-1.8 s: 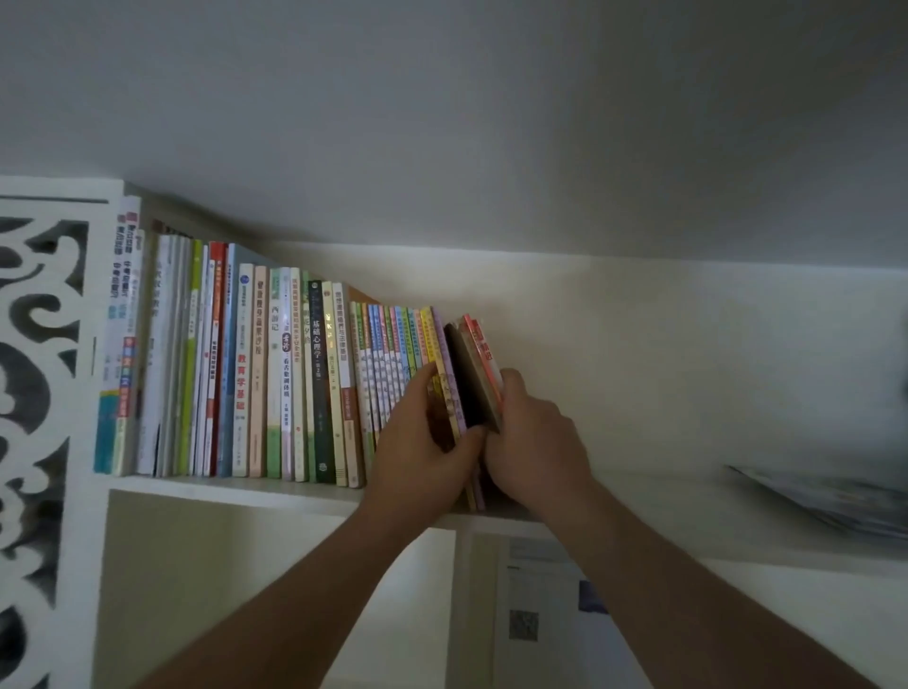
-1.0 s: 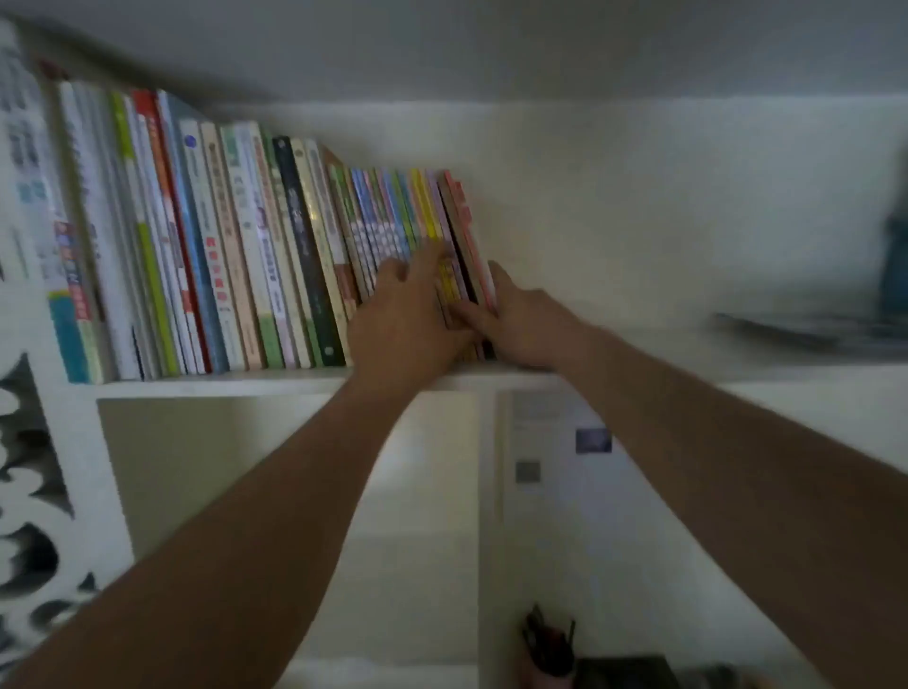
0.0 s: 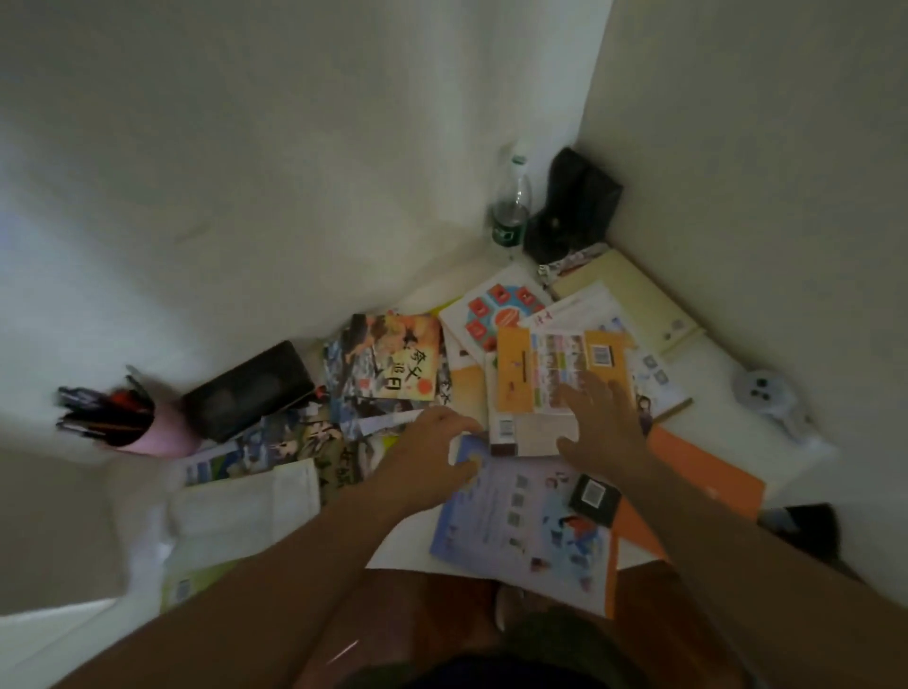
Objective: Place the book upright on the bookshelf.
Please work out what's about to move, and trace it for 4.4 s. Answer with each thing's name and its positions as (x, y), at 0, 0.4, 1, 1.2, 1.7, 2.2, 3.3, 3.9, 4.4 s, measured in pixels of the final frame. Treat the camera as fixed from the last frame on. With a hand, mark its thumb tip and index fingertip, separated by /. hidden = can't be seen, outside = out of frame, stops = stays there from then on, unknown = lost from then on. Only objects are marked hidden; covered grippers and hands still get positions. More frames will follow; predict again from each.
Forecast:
yellow and white children's book: (562, 369) (566, 348) (554, 325) (543, 347) (537, 394) (566, 377) (460, 430) (96, 456) hidden
left hand: (477, 454)/(482, 422) (539, 427)/(552, 370) (522, 354)/(530, 346) (515, 377)/(522, 374) (506, 387)/(514, 363) (469, 316)/(467, 320) (450, 459)/(444, 441) (109, 521)/(110, 440) unknown
right hand: (558, 437)/(562, 384) (574, 410)/(564, 378) (573, 361)/(566, 353) (555, 384)/(555, 364) (578, 376)/(588, 292) (572, 392)/(568, 363) (463, 439)/(459, 413) (113, 469)/(91, 386) unknown

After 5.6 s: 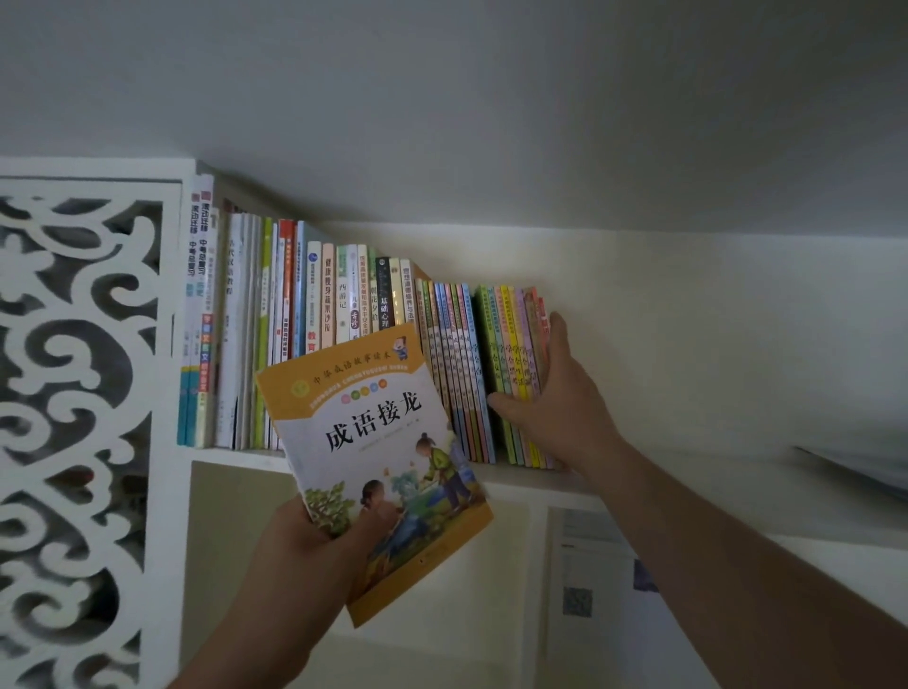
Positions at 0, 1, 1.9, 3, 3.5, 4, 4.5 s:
yellow and white children's book: (376, 466) (472, 316) (457, 337) hidden hidden hidden hidden
thin red and brown books: (541, 341) (636, 335) (519, 326) hidden hidden hidden hidden
bunch of thin colorful books: (508, 369) (589, 371) (488, 344) hidden hidden hidden hidden
left hand: (394, 499)/(394, 475) (479, 351)/(466, 318) (492, 424)/(480, 372) outside outside outside outside
right hand: (479, 398)/(552, 311) (588, 411)/(666, 303) (485, 419)/(522, 339) unknown

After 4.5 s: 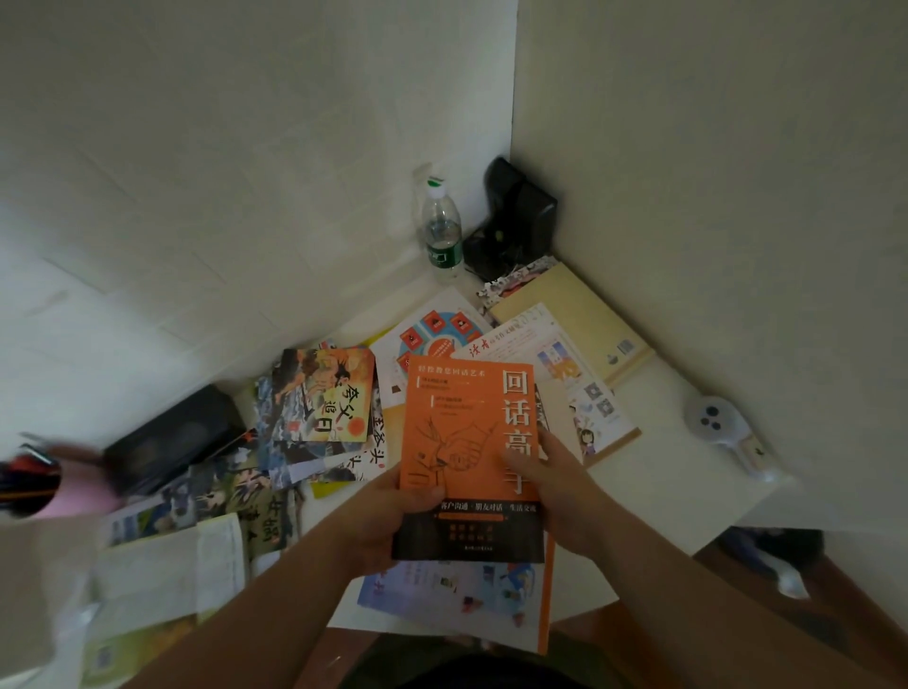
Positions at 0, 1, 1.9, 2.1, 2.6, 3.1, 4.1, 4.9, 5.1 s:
orange and black book: (470, 459) (340, 462) (390, 466) (393, 471) (375, 483) (384, 387) (390, 420) (325, 397) (123, 481)
beige book with brown corners: (556, 412) (492, 448) (518, 407) (499, 429) (479, 432) (438, 464) (390, 451) (268, 503) (129, 578)
left hand: (448, 502)/(453, 476) (322, 470)/(316, 466) (371, 469)/(364, 463) (363, 459)/(368, 462) (329, 446)/(370, 482) (399, 459)/(397, 438) (382, 494)/(376, 475) (222, 523)/(238, 505) (69, 616)/(104, 573)
right hand: (498, 452)/(507, 427) (526, 506)/(514, 420) (565, 422)/(557, 407) (553, 436)/(543, 417) (535, 368)/(524, 358) (472, 360)/(497, 324) (415, 476)/(422, 458) (310, 494)/(316, 462) (191, 559)/(202, 513)

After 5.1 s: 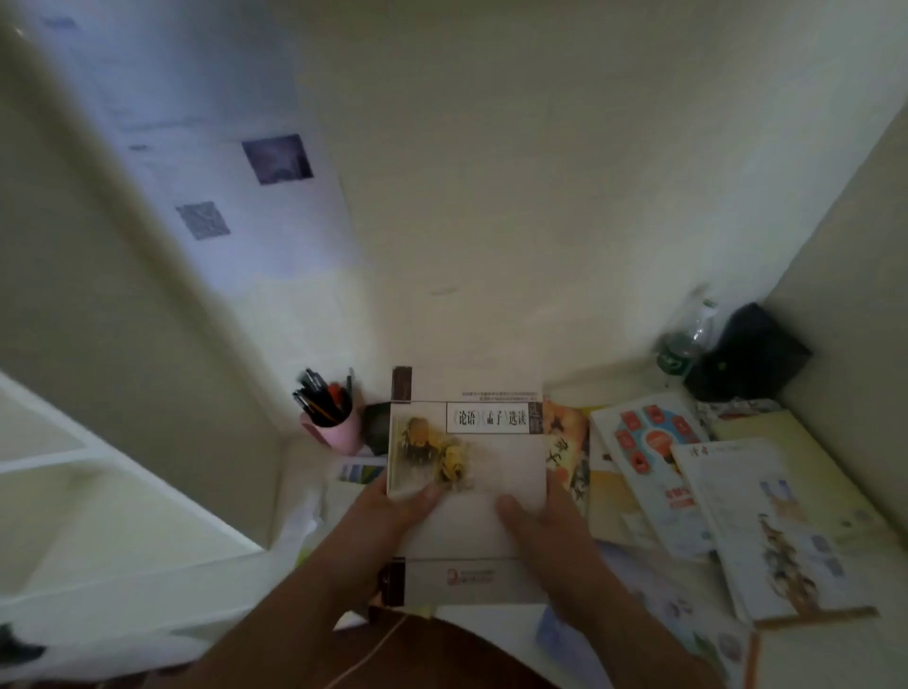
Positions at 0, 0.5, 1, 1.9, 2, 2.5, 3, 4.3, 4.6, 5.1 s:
orange and black book: (517, 412) outside hidden hidden hidden hidden hidden hidden outside hidden
beige book with brown corners: (465, 486) outside hidden hidden hidden hidden hidden hidden outside hidden
left hand: (443, 489)/(440, 476) outside unknown
right hand: (498, 496)/(510, 467) outside unknown

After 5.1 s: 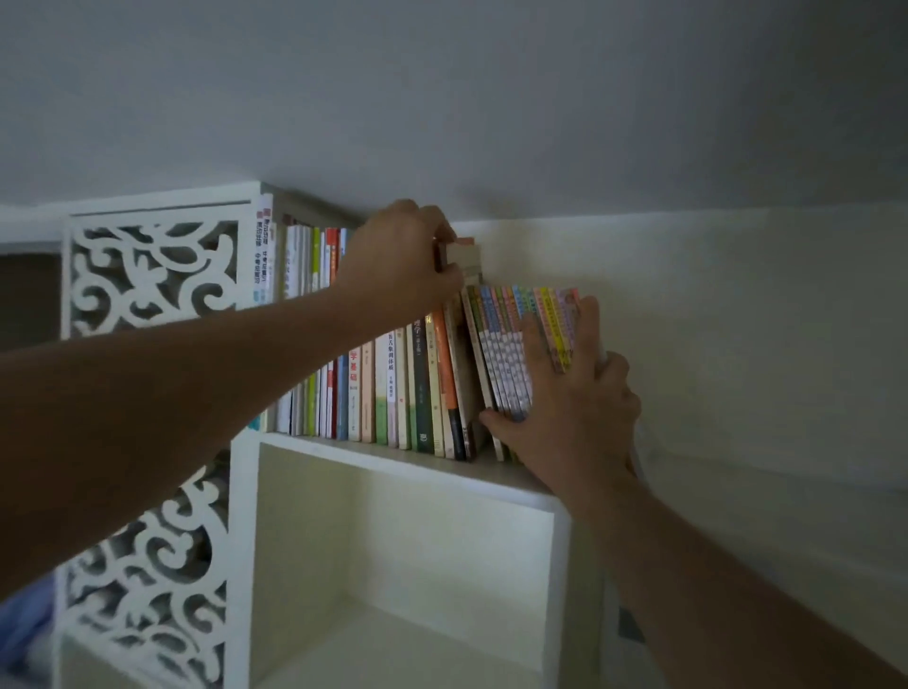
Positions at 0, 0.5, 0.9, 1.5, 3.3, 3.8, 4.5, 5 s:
orange and black book: (444, 355) (379, 331) (86, 276) (197, 293) hidden hidden (413, 292) (394, 361)
beige book with brown corners: (461, 355) (410, 325) (161, 266) (241, 279) (445, 327) (436, 321) (415, 335) (412, 366)
thin red and brown books: (573, 313) (559, 310) (808, 506) stops
bunch of thin colorful books: (518, 369) (500, 360) (547, 422) stops
bunch of black and cream books: (430, 384) (427, 378) (425, 373) (482, 368) (500, 409) stops
left hand: (449, 260)/(440, 238) (425, 275)/(419, 246) (190, 216)/(186, 157) (290, 240)/(289, 173) unknown
right hand: (479, 415)/(536, 315) (481, 415)/(535, 316) (386, 294)/(403, 223) (476, 294)/(483, 286) (408, 330)/(435, 321) (405, 327)/(427, 348) (378, 360)/(391, 352) (576, 392)/(583, 387)

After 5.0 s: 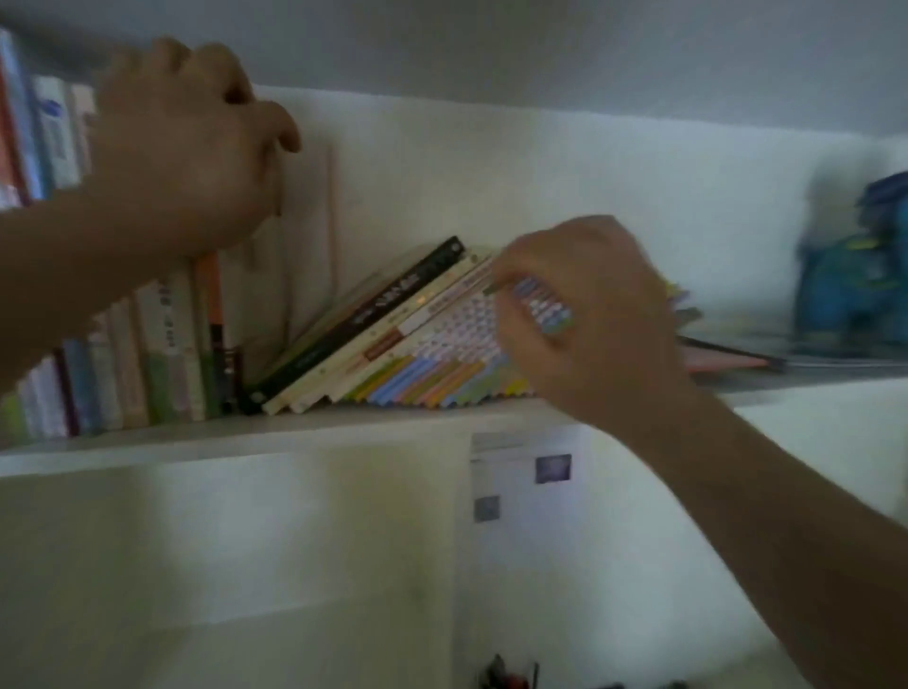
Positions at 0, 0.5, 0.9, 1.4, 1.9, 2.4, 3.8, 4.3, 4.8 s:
orange and black book: (209, 284) (218, 190) (218, 190) (218, 190) (218, 190) (218, 190) (218, 190) (218, 190) hidden
beige book with brown corners: (258, 284) (203, 321) (203, 321) (203, 321) (203, 321) (203, 321) (203, 321) (203, 321) hidden
thin red and brown books: (724, 361) (724, 361) (736, 345) (590, 273) (455, 251) (386, 234) (353, 187) (400, 248) hidden
bunch of thin colorful books: (475, 341) (475, 341) (488, 350) (455, 319) (405, 298) (409, 294) (410, 291) (413, 301) hidden
bunch of black and cream books: (383, 330) (383, 330) (370, 334) (353, 339) (289, 310) (277, 296) (279, 325) (280, 338) hidden
left hand: (276, 140)/(281, 122) (496, 185)/(493, 158) (612, 310)/(594, 255) (534, 227)/(504, 171) (390, 145)/(332, 147) (348, 125)/(325, 112) (375, 220)/(369, 135) (386, 241)/(370, 143) outside/(651, 620)
right hand: (498, 291)/(497, 286) (714, 341)/(725, 350) (705, 297)/(698, 304) (520, 188)/(530, 210) (371, 116)/(396, 149) (363, 248)/(428, 194) (318, 298)/(419, 156) (386, 316)/(442, 297) (698, 659)/(681, 571)

